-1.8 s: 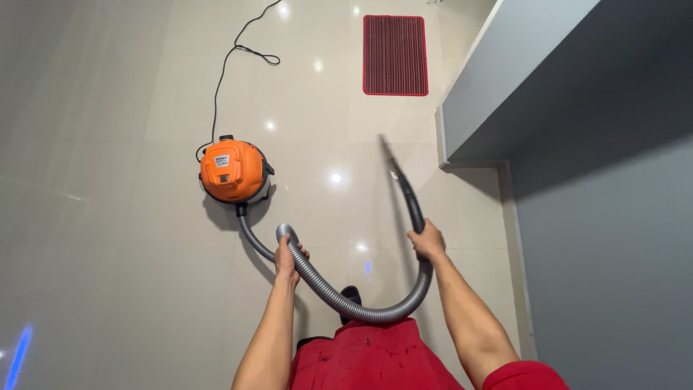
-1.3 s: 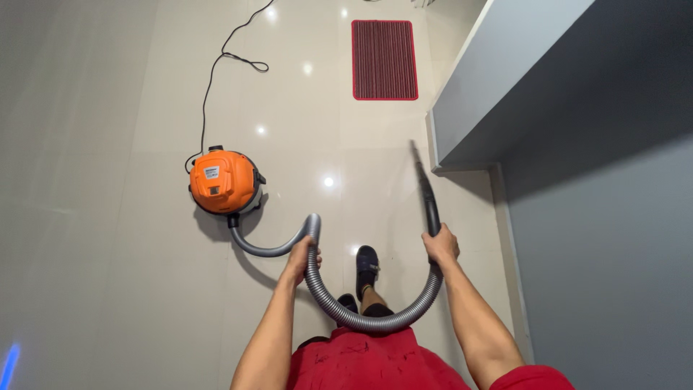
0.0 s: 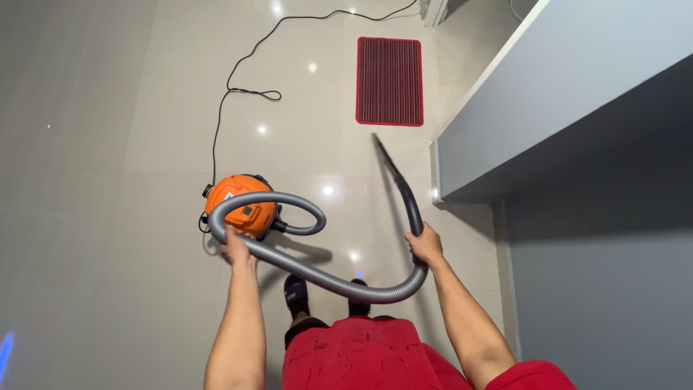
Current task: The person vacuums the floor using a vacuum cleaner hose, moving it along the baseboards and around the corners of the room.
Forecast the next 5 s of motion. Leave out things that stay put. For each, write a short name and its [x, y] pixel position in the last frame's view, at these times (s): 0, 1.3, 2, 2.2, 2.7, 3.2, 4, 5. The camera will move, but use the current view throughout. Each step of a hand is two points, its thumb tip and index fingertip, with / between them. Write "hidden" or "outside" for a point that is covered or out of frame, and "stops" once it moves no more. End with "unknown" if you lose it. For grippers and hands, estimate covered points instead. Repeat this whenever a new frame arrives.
grey vacuum hose with black wand: [344, 289] [239, 242] [203, 237] [198, 232] [237, 240] [304, 234] [319, 251] [289, 259]
orange canister vacuum cleaner: [241, 206] [256, 196] [245, 195] [233, 193] [222, 187] [222, 179] [181, 151] [163, 153]
left hand: [229, 223]/[235, 228] [118, 226]/[127, 230] [42, 265]/[55, 273] [28, 273]/[38, 276] [88, 239]/[91, 245] [195, 218]/[203, 222] [241, 229]/[239, 235] [227, 217]/[235, 223]
right hand: [409, 235]/[415, 232] [334, 189]/[339, 190] [307, 170]/[312, 170] [303, 167]/[306, 168] [316, 160]/[320, 159] [357, 144]/[359, 141] [344, 175]/[346, 169] [337, 202]/[346, 201]

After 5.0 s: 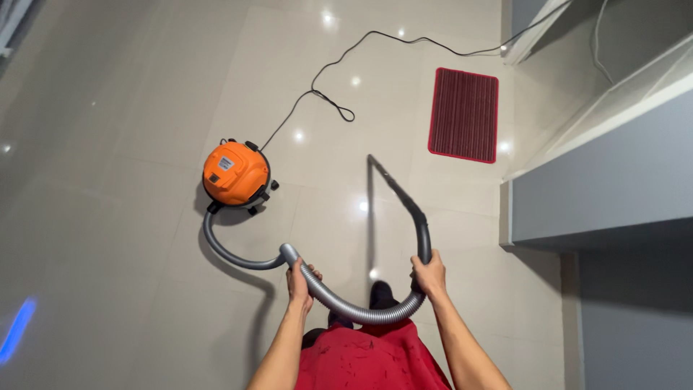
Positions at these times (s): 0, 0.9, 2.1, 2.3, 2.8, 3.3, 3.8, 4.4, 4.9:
grey vacuum hose with black wand: [357, 314] [372, 235] [351, 235] [350, 248] [347, 275] [346, 289] [352, 304] [361, 335] [372, 378]
left hand: [299, 258]/[303, 264] [326, 217]/[329, 222] [288, 218]/[294, 224] [282, 221]/[291, 227] [281, 234]/[291, 241] [288, 241]/[297, 247] [297, 243]/[304, 249] [329, 272]/[331, 276] [333, 317]/[334, 322]
right hand: [415, 260]/[422, 259] [441, 179]/[445, 175] [381, 163]/[389, 158] [392, 184]/[399, 181] [384, 212]/[390, 203] [391, 228]/[396, 220] [398, 248]/[404, 243] [414, 299]/[416, 289] [435, 339]/[439, 330]

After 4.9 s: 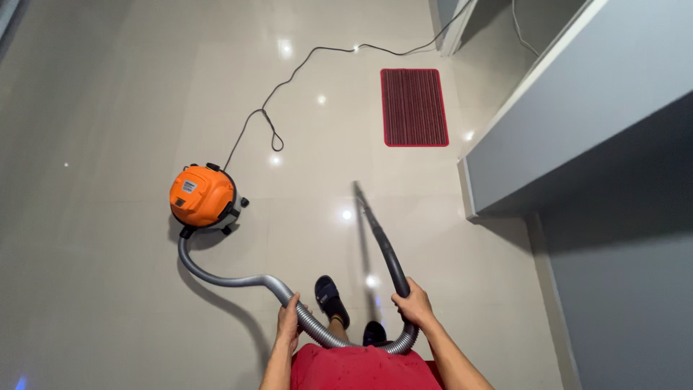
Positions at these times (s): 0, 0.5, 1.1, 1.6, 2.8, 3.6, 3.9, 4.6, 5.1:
grey vacuum hose with black wand: [341, 344] [376, 355] [398, 377] [409, 364] outside [400, 378] [388, 354] [362, 304] [343, 293]
orange canister vacuum cleaner: [202, 196] [202, 196] [202, 196] [238, 200] [219, 181] stops
left hand: [297, 293]/[301, 301] [320, 306]/[318, 313] [357, 322]/[351, 326] [365, 326]/[361, 328] [337, 306]/[351, 315] [335, 281]/[341, 286] [316, 273]/[329, 280] [292, 230]/[305, 238] [285, 200]/[297, 207]
right hand: [395, 296]/[399, 288] [436, 304]/[443, 301] [459, 326]/[464, 319] [486, 310]/[491, 310] outside [476, 321]/[480, 321] [464, 295]/[468, 294] [447, 251]/[453, 251] [397, 231]/[405, 227]

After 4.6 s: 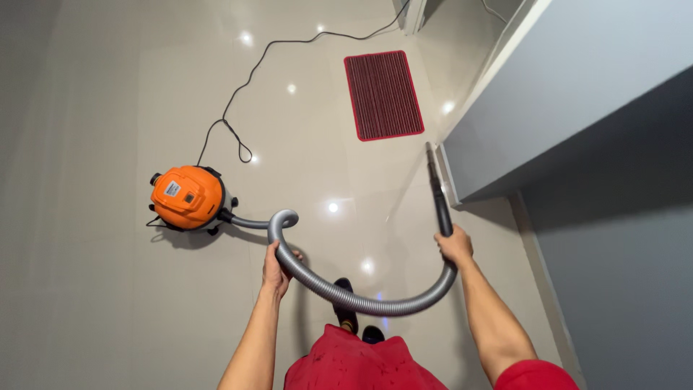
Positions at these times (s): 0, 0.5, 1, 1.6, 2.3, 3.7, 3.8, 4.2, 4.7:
grey vacuum hose with black wand: [360, 304] [338, 298] [338, 258] [343, 210] [326, 178] [262, 121] [263, 118] [283, 116] [326, 109]
left hand: [274, 242]/[289, 248] [262, 212]/[276, 217] [236, 202]/[252, 204] [257, 151]/[271, 158] [244, 126]/[260, 133] [190, 89]/[210, 95] [189, 88]/[209, 95] [210, 84]/[230, 93] [255, 82]/[272, 92]
right hand: [436, 235]/[442, 234] [384, 224]/[391, 218] [377, 178]/[380, 175] [373, 133]/[377, 134] [340, 102]/[344, 101] [272, 50]/[279, 50] [280, 45]/[289, 44] [315, 46]/[321, 49] [370, 38]/[378, 40]

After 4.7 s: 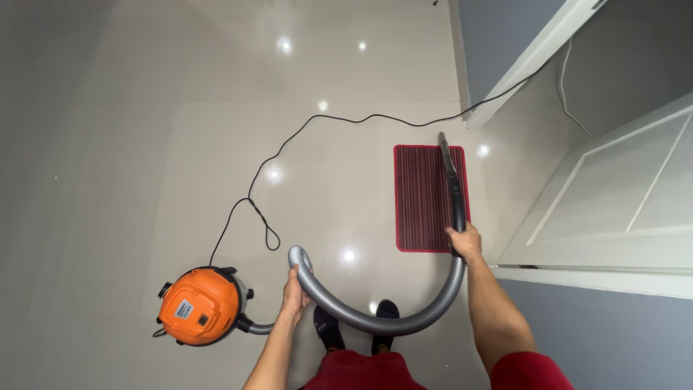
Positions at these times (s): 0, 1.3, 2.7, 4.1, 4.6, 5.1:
grey vacuum hose with black wand: [377, 325] [412, 328] outside outside outside outside
orange canister vacuum cleaner: [201, 307] [181, 306] [186, 326] stops
left hand: [295, 266]/[312, 272] [339, 269]/[347, 278] [324, 355]/[326, 355] outside outside outside
right hand: [447, 227]/[455, 226] [482, 234]/[490, 229] outside outside outside outside

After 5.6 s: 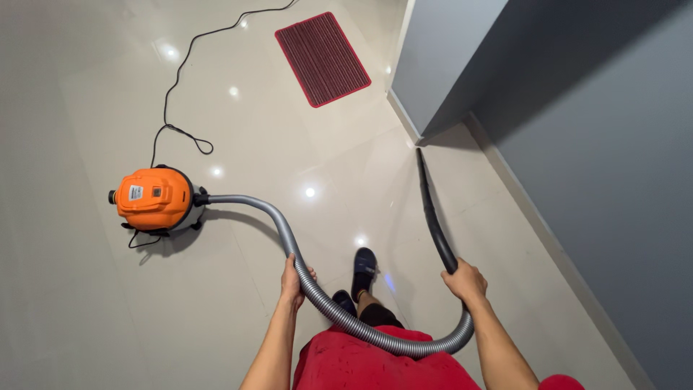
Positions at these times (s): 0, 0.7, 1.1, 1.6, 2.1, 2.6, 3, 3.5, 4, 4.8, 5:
grey vacuum hose with black wand: [374, 337] [396, 328] [432, 308] [463, 312] [465, 332] [465, 332] [469, 362] outside outside outside outside
left hand: [289, 254]/[303, 261] [305, 275]/[324, 281] [323, 281]/[343, 283] [334, 280]/[355, 282] [344, 278]/[363, 287] [357, 275]/[359, 281] [361, 285]/[370, 293] [359, 315]/[363, 321] [383, 351]/[384, 358] [422, 361]/[423, 370] [422, 365]/[426, 374]
right hand: [443, 274]/[450, 266] [442, 235]/[448, 225] [467, 207]/[475, 196] [534, 235]/[537, 235] [543, 249]/[544, 251] [549, 253]/[551, 256] [554, 291]/[554, 296] [557, 326]/[557, 330] [598, 372]/[599, 377] [611, 349]/[616, 352] [597, 331]/[599, 333]

